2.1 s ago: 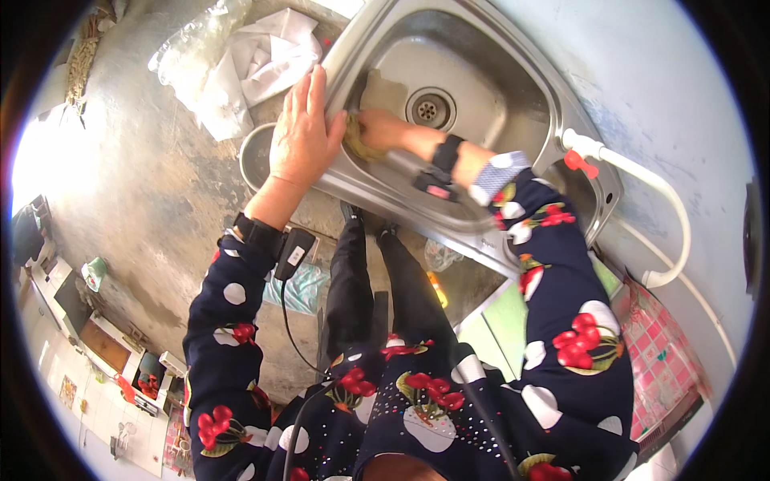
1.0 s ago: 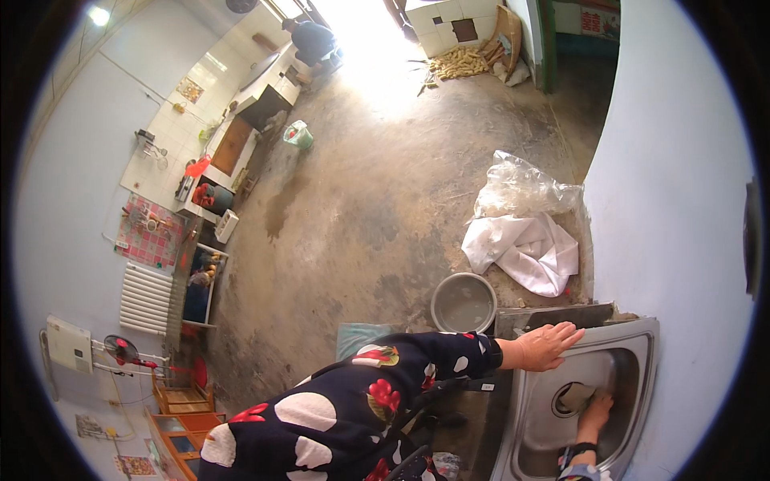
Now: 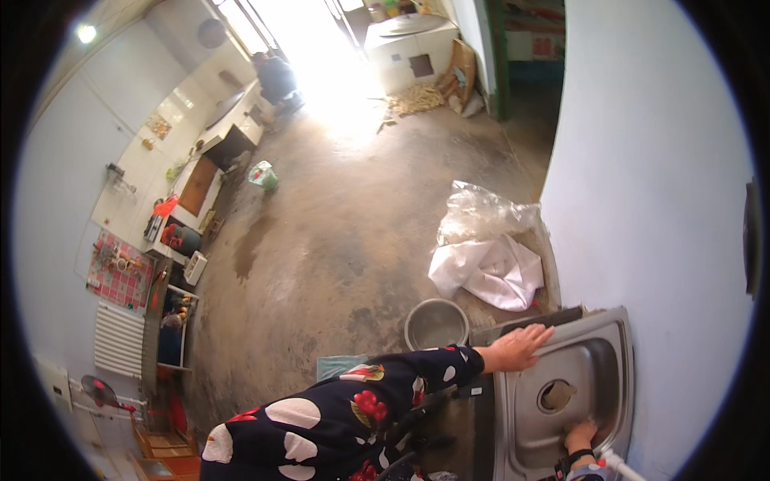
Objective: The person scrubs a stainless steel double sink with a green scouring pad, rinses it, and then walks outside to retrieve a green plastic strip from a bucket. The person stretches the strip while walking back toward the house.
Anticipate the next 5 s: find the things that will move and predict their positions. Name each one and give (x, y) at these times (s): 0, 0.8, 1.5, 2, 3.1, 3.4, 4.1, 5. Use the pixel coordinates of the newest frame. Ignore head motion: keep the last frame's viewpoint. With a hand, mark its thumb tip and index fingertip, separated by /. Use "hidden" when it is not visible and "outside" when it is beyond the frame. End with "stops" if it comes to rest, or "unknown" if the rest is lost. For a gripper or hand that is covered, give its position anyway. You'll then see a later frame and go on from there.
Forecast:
crumpled yellow-green cleaning rag: (568, 439) (530, 444) (614, 423) outside (602, 472) (601, 472) outside outside
left hand: (535, 357)/(550, 327) (532, 352)/(549, 323) (531, 351)/(547, 323) (530, 349)/(547, 321) (532, 433)/(540, 414) (531, 436)/(538, 422) (532, 437)/(538, 423) (537, 441)/(543, 427)
right hand: (563, 439)/(573, 425) (531, 447)/(537, 445) (608, 434)/(610, 432) outside (595, 478)/(607, 473) (600, 479)/(612, 474) outside outside

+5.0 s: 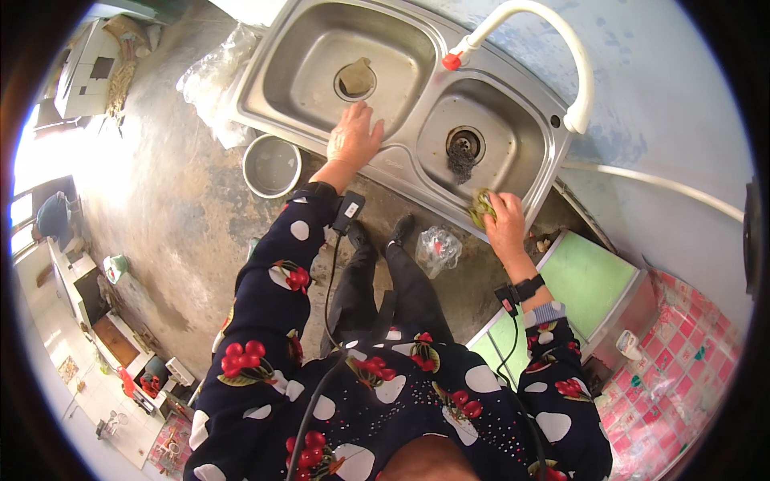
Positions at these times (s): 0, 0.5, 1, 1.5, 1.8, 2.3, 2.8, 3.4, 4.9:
crumpled yellow-green cleaning rag: (484, 208) (414, 144) (397, 138) (406, 126) (403, 127) (407, 127) (380, 154) (353, 124) (335, 43)
left hand: (379, 123)/(370, 110) (269, 214)/(260, 204) (267, 301)/(269, 303) (265, 298)/(267, 298) (264, 297)/(267, 298) (261, 287)/(264, 291) (329, 170)/(317, 134) (363, 117)/(357, 106) (336, 49)/(332, 44)
right hand: (491, 215)/(492, 195) (420, 144)/(425, 132) (401, 133)/(402, 125) (407, 124)/(410, 117) (407, 121)/(409, 114) (403, 124)/(402, 115) (382, 154)/(386, 146) (455, 198)/(460, 187) (460, 207)/(468, 200)

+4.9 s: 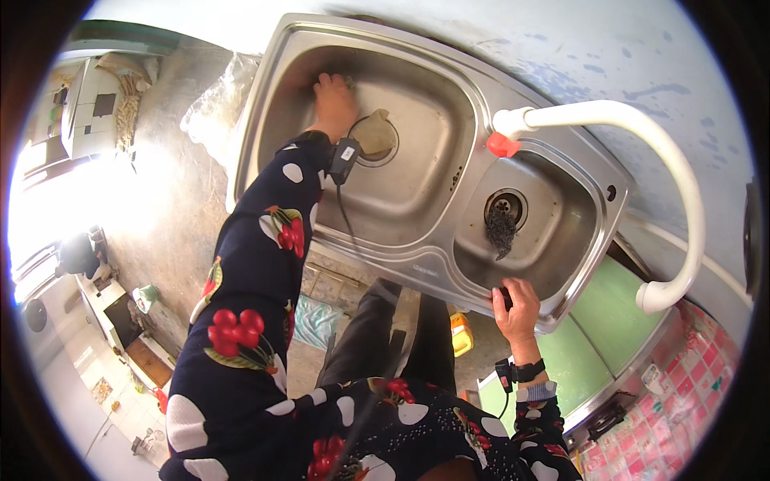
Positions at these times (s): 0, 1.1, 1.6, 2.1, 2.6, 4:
crumpled yellow-green cleaning rag: (343, 83) (378, 73) (295, 40) (334, 41) (463, 110) (448, 148)
left hand: (345, 91)/(339, 85) (378, 63)/(379, 62) (298, 62)/(307, 47) (349, 52)/(336, 35) (457, 126)/(454, 108) (451, 159)/(453, 143)

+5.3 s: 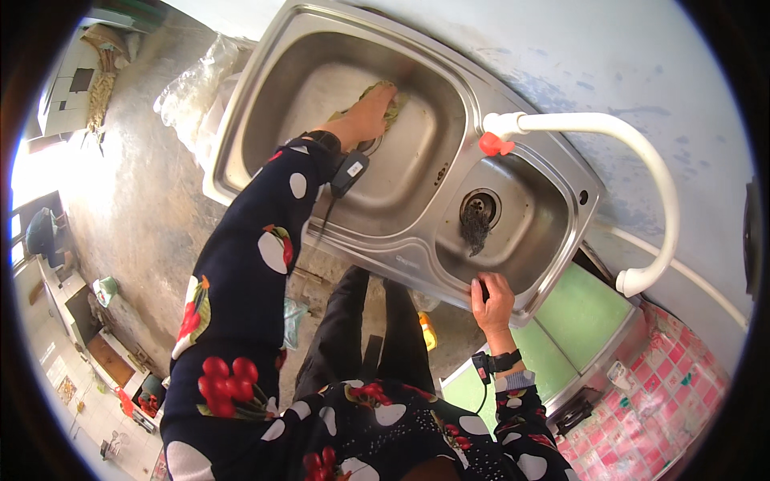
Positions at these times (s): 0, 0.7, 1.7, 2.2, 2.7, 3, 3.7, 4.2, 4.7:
crumpled yellow-green cleaning rag: (385, 106) (359, 125) (318, 95) (383, 193) (296, 186) (388, 202) (263, 170) (286, 64) (296, 53)
left hand: (382, 117)/(395, 89) (355, 125)/(374, 105) (305, 109)/(309, 105) (373, 206)/(380, 197) (304, 195)/(311, 190) (376, 214)/(386, 208) (266, 181)/(275, 177) (286, 81)/(290, 80) (289, 76)/(295, 73)

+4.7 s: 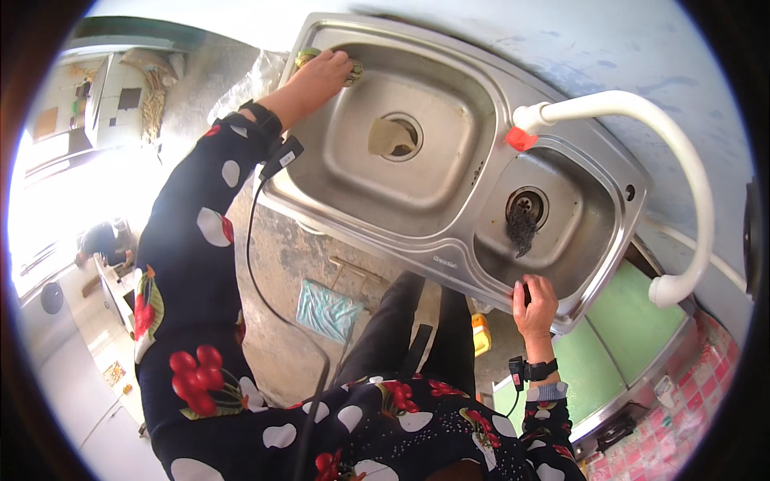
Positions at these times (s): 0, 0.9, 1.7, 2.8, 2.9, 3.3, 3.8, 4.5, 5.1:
crumpled yellow-green cleaning rag: (330, 66) (324, 29) (305, 126) (405, 225) (418, 232) (294, 176) (402, 212) (391, 193) (340, 247)
left hand: (326, 88)/(332, 84) (319, 53)/(325, 39) (292, 146)/(300, 135) (396, 250)/(406, 234) (405, 257)/(416, 240) (282, 192)/(284, 176) (405, 222)/(405, 217) (393, 196)/(394, 184) (343, 240)/(355, 224)
right hand: (520, 285)/(526, 279) (520, 285)/(524, 281) (523, 284)/(525, 280) (525, 283)/(527, 278) (525, 282)/(527, 278) (524, 282)/(526, 279) (524, 283)/(526, 280) (519, 275)/(520, 280) (517, 264)/(521, 267)

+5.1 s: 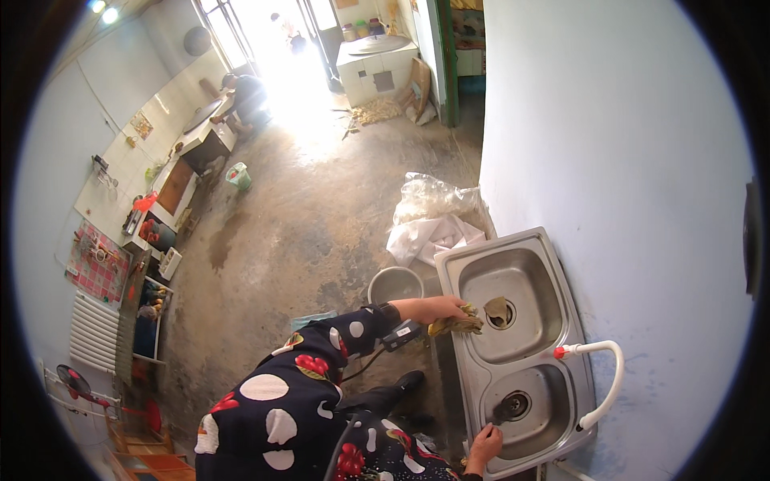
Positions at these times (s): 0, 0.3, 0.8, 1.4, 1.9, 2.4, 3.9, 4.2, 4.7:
crumpled yellow-green cleaning rag: (457, 321) (453, 323) (449, 326) (454, 326) (450, 317) (453, 315) (447, 319) (454, 332) (492, 350)
left hand: (468, 319)/(472, 321) (464, 318)/(468, 320) (462, 321)/(466, 323) (467, 318)/(469, 324) (463, 313)/(465, 314) (468, 310)/(470, 311) (456, 305)/(462, 314) (424, 334)/(432, 326) (314, 360)/(316, 364)
right hand: (490, 425)/(488, 431) (492, 423)/(490, 429) (492, 424)/(490, 429) (492, 425)/(490, 430) (493, 425)/(490, 430) (494, 427)/(492, 431) (447, 317)/(461, 298) (463, 328)/(467, 310) (498, 342)/(507, 327)

